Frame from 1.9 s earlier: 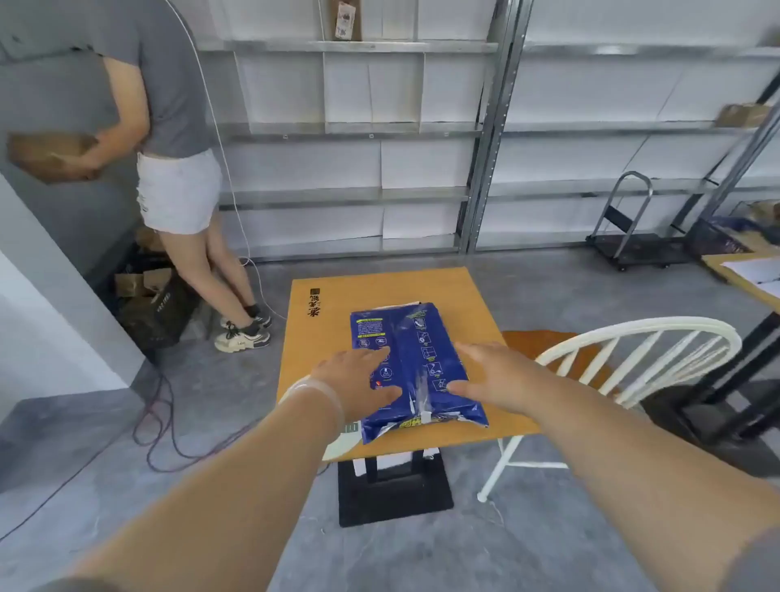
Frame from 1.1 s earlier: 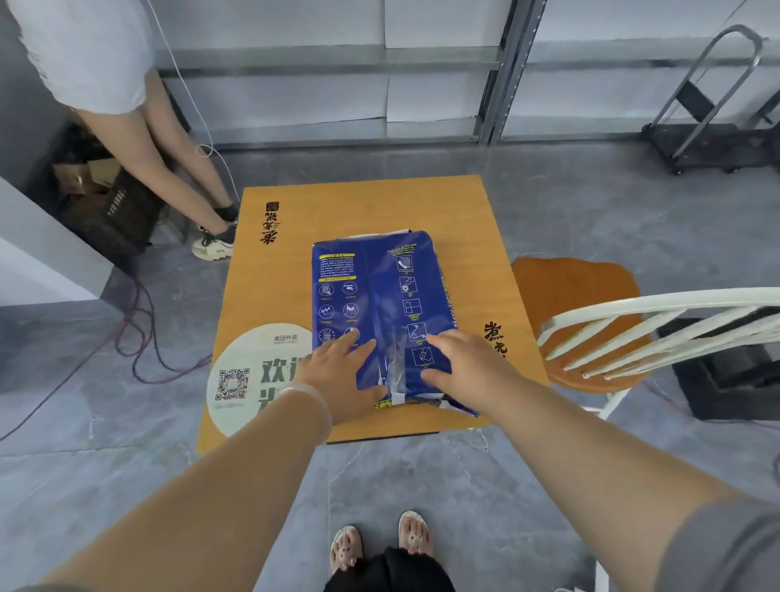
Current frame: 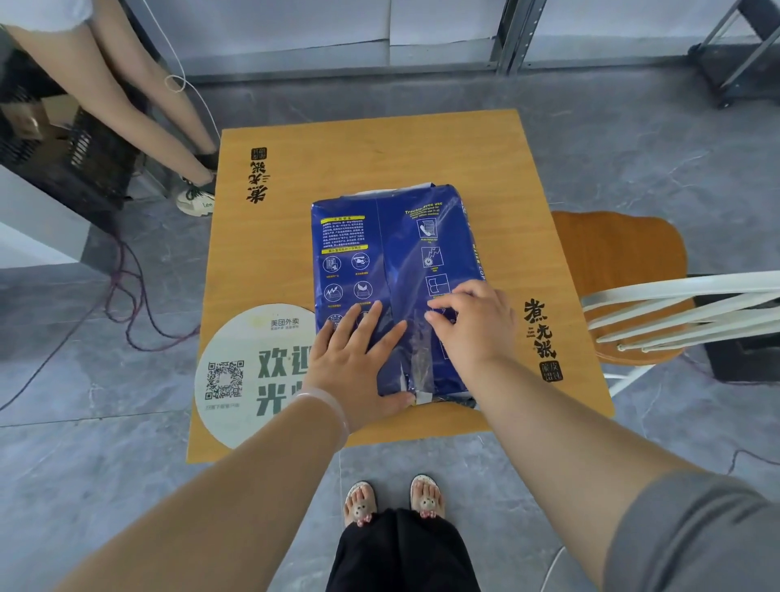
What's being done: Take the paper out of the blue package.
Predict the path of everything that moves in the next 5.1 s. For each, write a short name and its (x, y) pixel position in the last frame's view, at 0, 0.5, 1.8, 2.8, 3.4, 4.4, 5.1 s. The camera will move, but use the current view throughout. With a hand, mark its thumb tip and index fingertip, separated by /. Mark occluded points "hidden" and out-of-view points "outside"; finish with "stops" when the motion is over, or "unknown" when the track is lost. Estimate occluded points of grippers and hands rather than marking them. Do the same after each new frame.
clear tape strip: (422, 360) (421, 362) (421, 361) (421, 364) (425, 398) hidden hidden
left hand: (416, 391)/(402, 315) (414, 391)/(402, 315) (414, 391)/(401, 315) (414, 393)/(401, 316) (410, 389)/(401, 318) (412, 388)/(398, 313) (395, 381)/(393, 338)
right hand: (428, 310)/(434, 299) (428, 313)/(429, 316) (425, 307)/(432, 306) (429, 347)/(422, 304) (437, 391)/(433, 394) (443, 380)/(435, 342) (424, 382)/(414, 341)

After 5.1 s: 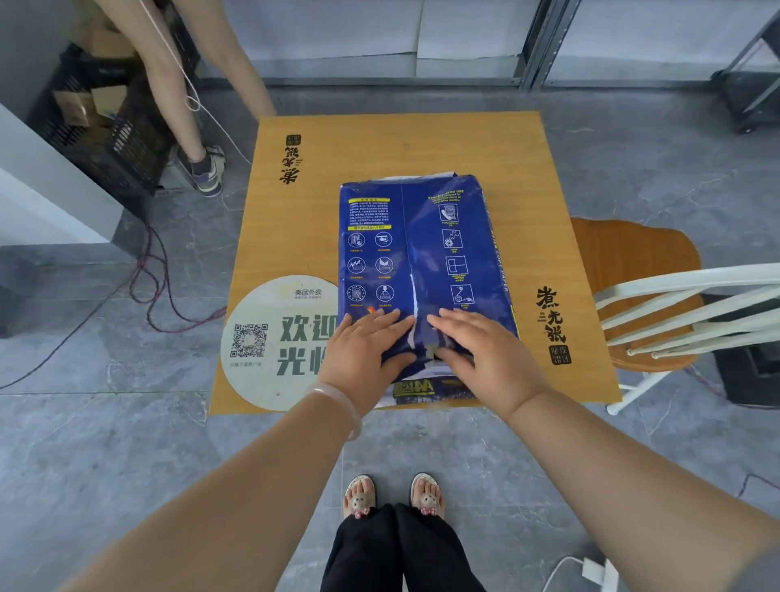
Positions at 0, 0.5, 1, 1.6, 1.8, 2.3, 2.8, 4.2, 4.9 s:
blue paper package: (420, 283) (421, 283) (421, 276) (421, 268) (421, 266) stops
stack of white paper: hidden (430, 322) (430, 322) (430, 322) (430, 322) (430, 322) (430, 322) (426, 314) (429, 345)
left hand: (411, 348)/(411, 309) (422, 327)/(415, 317) (371, 316)/(405, 283) (367, 318)/(369, 272) (385, 325)/(404, 276) (384, 351)/(374, 304) (390, 355)/(384, 308) (388, 341)/(388, 347) (405, 417)/(399, 417)
right hand: (438, 350)/(431, 312) (436, 334)/(444, 323) (497, 312)/(468, 293) (529, 325)/(531, 294) (507, 305)/(491, 262) (484, 323)/(497, 275) (484, 336)/(493, 282) (466, 342)/(461, 338) (479, 420)/(477, 401)

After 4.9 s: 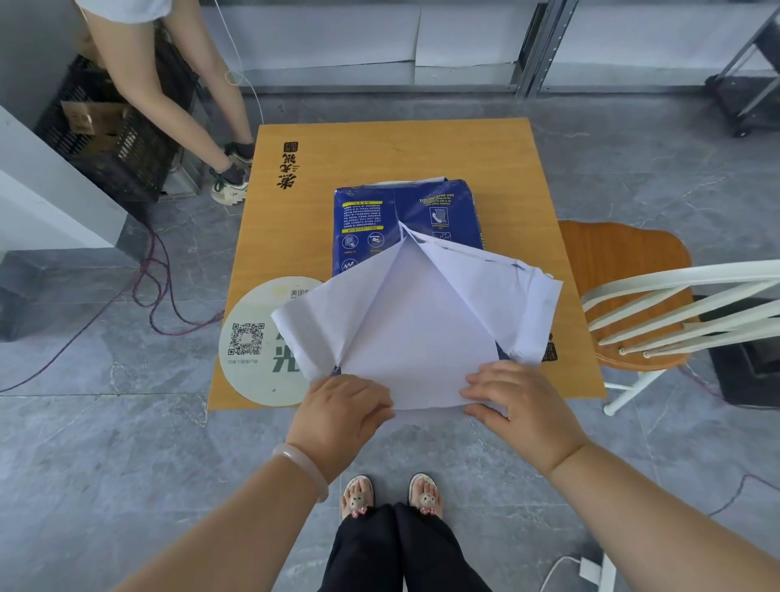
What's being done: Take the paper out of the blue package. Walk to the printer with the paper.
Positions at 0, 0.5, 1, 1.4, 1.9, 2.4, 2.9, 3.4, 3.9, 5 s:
stack of white paper: (419, 342) (420, 348) (421, 359) (423, 355) (421, 392) (429, 523) hidden hidden hidden hidden
left hand: (393, 409)/(388, 410) (339, 384)/(337, 370) (352, 390)/(357, 393) (361, 372)/(361, 387) (348, 435)/(352, 458) outside unknown
right hand: (465, 412)/(464, 395) (490, 367)/(498, 354) (490, 374)/(489, 376) (483, 366)/(477, 375) (495, 433)/(485, 436) outside unknown

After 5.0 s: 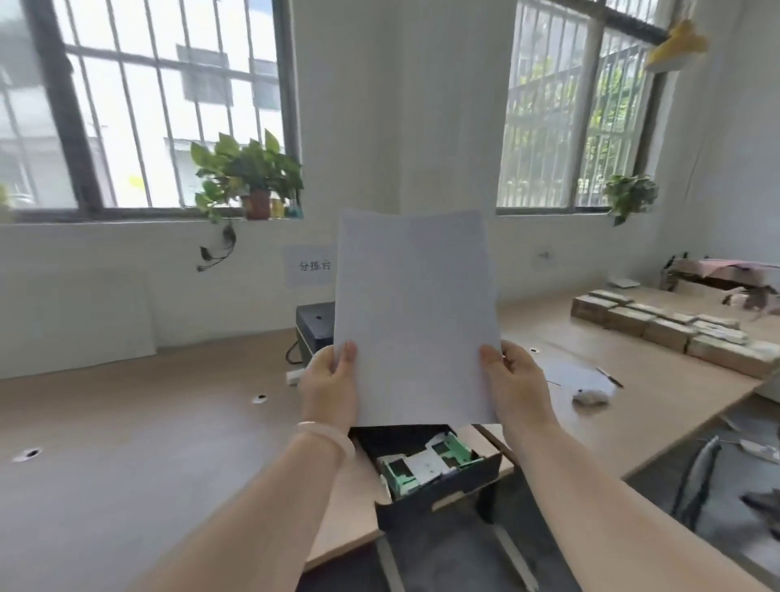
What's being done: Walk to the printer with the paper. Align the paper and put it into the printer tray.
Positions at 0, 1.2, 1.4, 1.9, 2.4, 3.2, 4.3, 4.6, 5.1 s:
stack of white paper: (417, 317) (273, 382) (274, 403) (274, 400) (281, 417) (245, 381) (281, 430) (276, 424) (224, 381)
left hand: (346, 342)/(349, 370) (230, 405)/(238, 414) (238, 425)/(241, 428) (249, 426)/(256, 430) (254, 445)/(259, 448) (245, 402)/(249, 403) (238, 453)/(240, 459) (237, 450)/(238, 456) (201, 412)/(202, 414)
right hand: (485, 347)/(474, 348) (313, 388)/(308, 385) (315, 400)/(310, 399) (303, 415)/(300, 405) (302, 431)/(298, 434) (279, 392)/(273, 392) (317, 441)/(313, 440) (309, 433)/(306, 433) (293, 371)/(294, 369)

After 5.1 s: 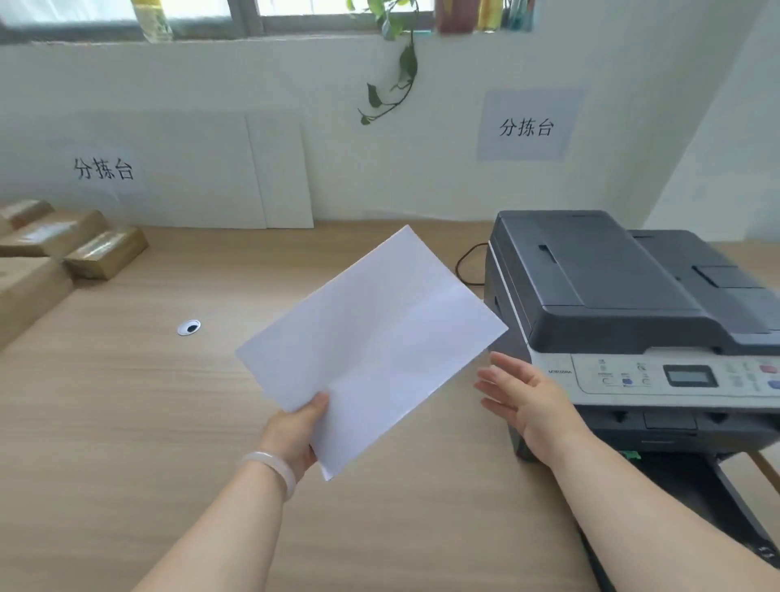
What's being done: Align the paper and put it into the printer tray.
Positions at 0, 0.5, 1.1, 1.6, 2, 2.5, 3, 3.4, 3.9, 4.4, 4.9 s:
stack of white paper: (369, 344) (425, 373) (444, 409) (451, 442) (448, 360) (586, 443) outside outside (707, 588) (689, 563) (696, 562)
left hand: (329, 394)/(332, 392) (387, 424)/(389, 417) (405, 433)/(408, 441) (412, 469)/(412, 480) (402, 375)/(406, 372) (537, 453)/(543, 443) outside outside (633, 550)/(634, 550) (626, 535)/(620, 535) (633, 528)/(638, 542)
right hand: (489, 372)/(489, 359) (457, 399)/(450, 390) (482, 448)/(472, 444) (485, 486)/(477, 486) (510, 371)/(501, 377) (713, 454)/(691, 473) outside outside outside (768, 546)/(756, 543) outside/(770, 534)

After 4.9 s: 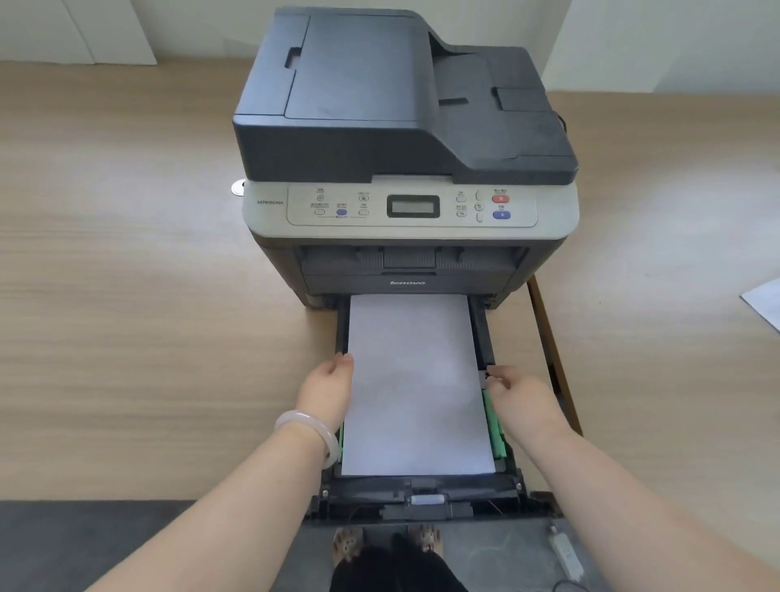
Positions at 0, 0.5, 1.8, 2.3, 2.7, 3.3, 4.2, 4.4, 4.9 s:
green paper guide: (340, 439) (345, 413) (361, 415) hidden hidden hidden (354, 408) (354, 408) hidden
green paper guide: (494, 425) (493, 422) (480, 421) (479, 408) (478, 397) (478, 397) (483, 405) stops
left hand: (347, 357)/(358, 370) (351, 416)/(355, 385) (355, 419)/(362, 392) (397, 405)/(389, 358) (409, 438)/(401, 385) (385, 419)/(388, 381) (339, 414)/(339, 388) (349, 414)/(344, 388) (387, 441)/(386, 393)
right hand: (495, 374)/(488, 361) (506, 411)/(496, 391) (479, 419)/(484, 390) (438, 412)/(439, 368) (425, 439)/(428, 388) (445, 429)/(435, 384) (483, 422)/(490, 382) (484, 421)/(491, 380) (448, 440)/(447, 398)

